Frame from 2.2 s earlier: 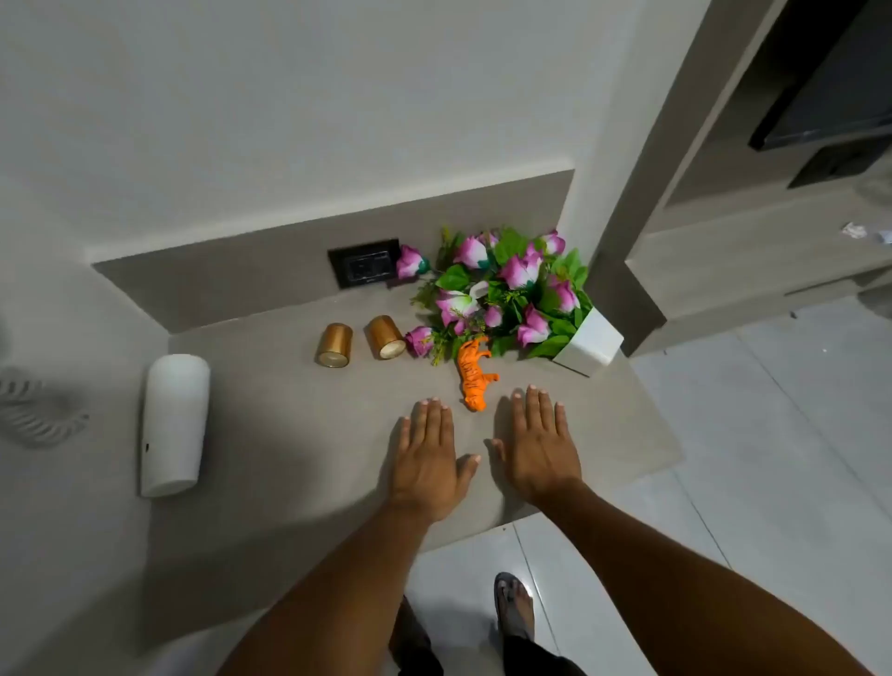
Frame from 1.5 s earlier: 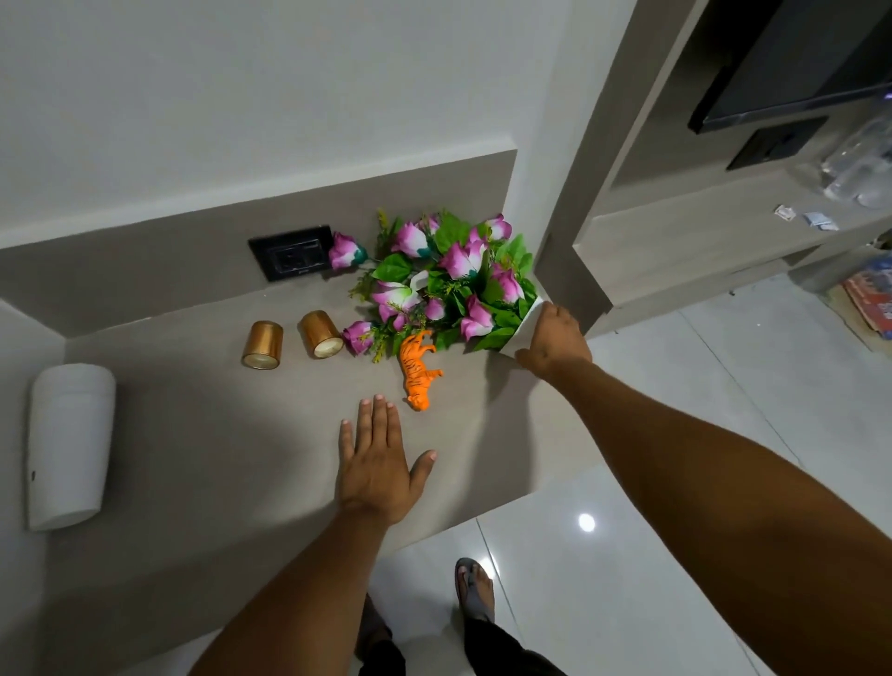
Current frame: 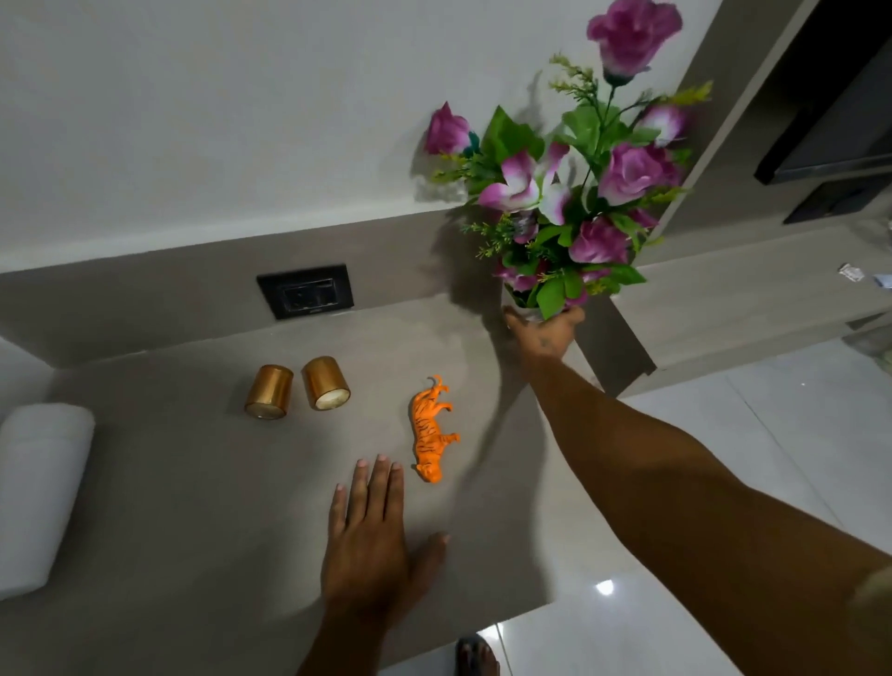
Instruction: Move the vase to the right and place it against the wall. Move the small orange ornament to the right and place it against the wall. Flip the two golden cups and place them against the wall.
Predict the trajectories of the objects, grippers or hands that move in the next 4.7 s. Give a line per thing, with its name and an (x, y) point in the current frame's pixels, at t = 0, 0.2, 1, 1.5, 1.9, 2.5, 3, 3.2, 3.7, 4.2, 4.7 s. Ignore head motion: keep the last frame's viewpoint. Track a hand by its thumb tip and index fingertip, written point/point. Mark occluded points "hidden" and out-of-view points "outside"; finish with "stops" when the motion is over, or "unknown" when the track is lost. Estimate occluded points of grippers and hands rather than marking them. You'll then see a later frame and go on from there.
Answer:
white vase with pink flowers: (571, 209) (554, 214) (549, 233) stops
orange tiger figurine: (428, 431) (428, 431) (428, 431) (425, 420) (460, 367) (453, 340) stops
left hand: (443, 532)/(395, 469) (444, 533)/(394, 469) (441, 527)/(393, 466) (444, 528)/(391, 464) (441, 526)/(391, 463) (440, 525)/(391, 463) (440, 525)/(391, 464) (438, 524)/(391, 464) (356, 557)/(306, 509) (282, 443)/(218, 410) (285, 405)/(250, 382)
right hand: (508, 312)/(556, 300) (513, 319)/(561, 304) (486, 401)/(517, 367) (440, 458)/(435, 454) (468, 381)/(471, 377) (444, 376)/(457, 361) (445, 367)/(458, 354) (450, 373)/(475, 359) (380, 501)/(397, 450) (323, 422)/(373, 371) (313, 383)/(348, 354)

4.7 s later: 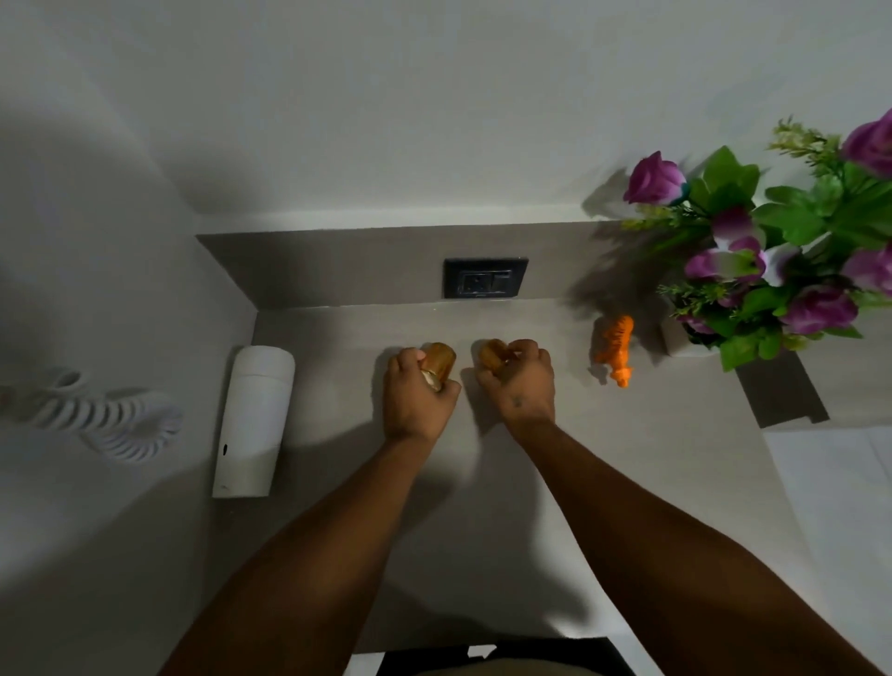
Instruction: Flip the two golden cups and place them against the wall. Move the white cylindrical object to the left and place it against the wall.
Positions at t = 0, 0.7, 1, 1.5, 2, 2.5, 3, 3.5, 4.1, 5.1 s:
golden candle cup: (436, 365) (438, 347) (440, 337) stops
golden candle cup: (493, 357) (535, 341) (533, 336) stops
white cylindrical dispenser: (254, 420) (254, 420) (254, 420) (254, 420) (254, 420) (254, 420) (256, 405) (280, 382) (287, 317) (253, 310)
left hand: (453, 384)/(424, 357) (450, 364)/(431, 336) (453, 356)/(431, 330) (457, 361)/(431, 345) (454, 362)/(425, 339) (429, 455)/(390, 406) (271, 477)/(228, 432) (301, 384)/(273, 344) (309, 318)/(265, 256) (264, 316)/(223, 262)
right hand: (479, 368)/(512, 345) (518, 359)/(541, 337) (516, 355)/(535, 336) (514, 349)/(535, 335) (507, 358)/(541, 337) (459, 452)/(485, 403) stops

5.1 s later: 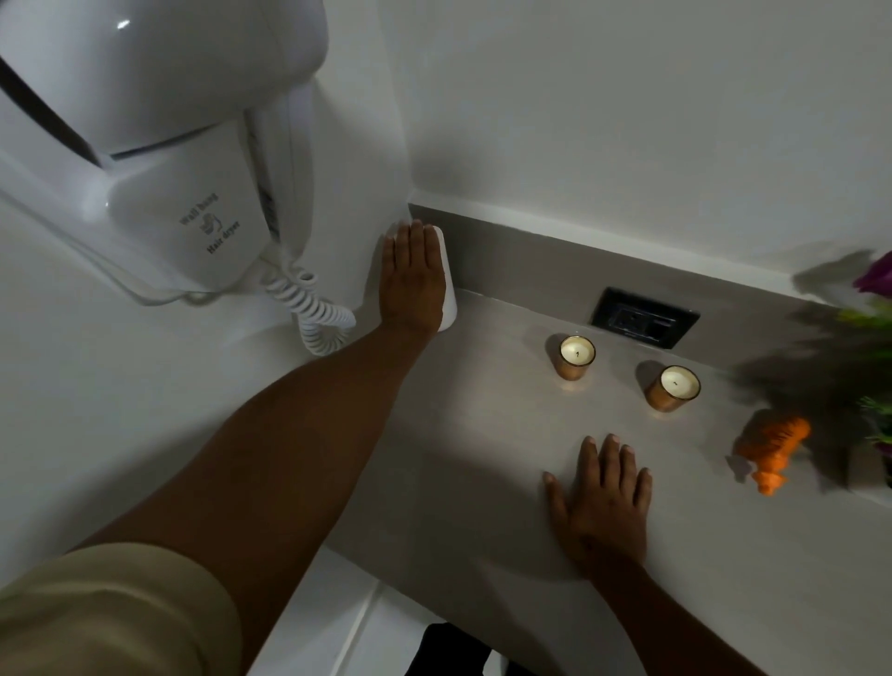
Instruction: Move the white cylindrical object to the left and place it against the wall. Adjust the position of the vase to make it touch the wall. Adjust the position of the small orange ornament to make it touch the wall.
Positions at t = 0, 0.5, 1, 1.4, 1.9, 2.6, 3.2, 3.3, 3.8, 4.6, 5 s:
white vase with pink flowers: (878, 418) (878, 418) (878, 418) (878, 418) outside outside stops
left hand: (432, 283)/(420, 231) (479, 305)/(436, 228) (589, 495)/(575, 423) (586, 495)/(576, 428) (588, 495)/(578, 427) (587, 495)/(579, 426) (589, 495)/(579, 426) (588, 496)/(579, 427) (591, 498)/(581, 426) (575, 476)/(558, 413) (579, 393)/(549, 343)
right hand: (552, 475)/(593, 443) (553, 474)/(592, 442) (624, 504)/(669, 478) (803, 524)/(873, 554) (851, 476)/outside (866, 479)/outside (750, 486)/(794, 475) (755, 471)/(786, 457) (754, 463)/(761, 456) (595, 479)/(647, 460) (646, 405)/(712, 396)

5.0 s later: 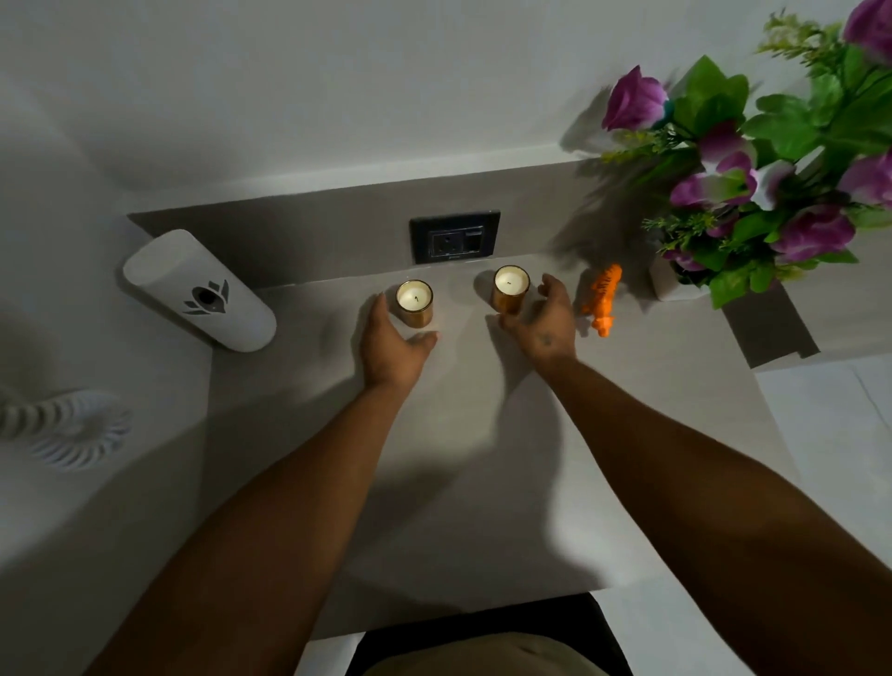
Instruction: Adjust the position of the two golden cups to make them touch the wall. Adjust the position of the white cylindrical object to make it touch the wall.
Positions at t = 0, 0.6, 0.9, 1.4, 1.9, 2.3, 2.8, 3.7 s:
left hand: (436, 334)/(386, 300) (432, 324)/(401, 293) (430, 320)/(396, 290) (428, 317)/(394, 287) (427, 316)/(393, 286) (428, 318)/(395, 291) (410, 351)/(377, 320) (217, 299)/(196, 240)
right hand: (496, 315)/(541, 279) (498, 311)/(515, 291) (497, 306)/(516, 290) (499, 303)/(511, 289) (499, 303)/(515, 286) (502, 302)/(515, 291) (449, 378)/(476, 337) (407, 433)/(428, 378)

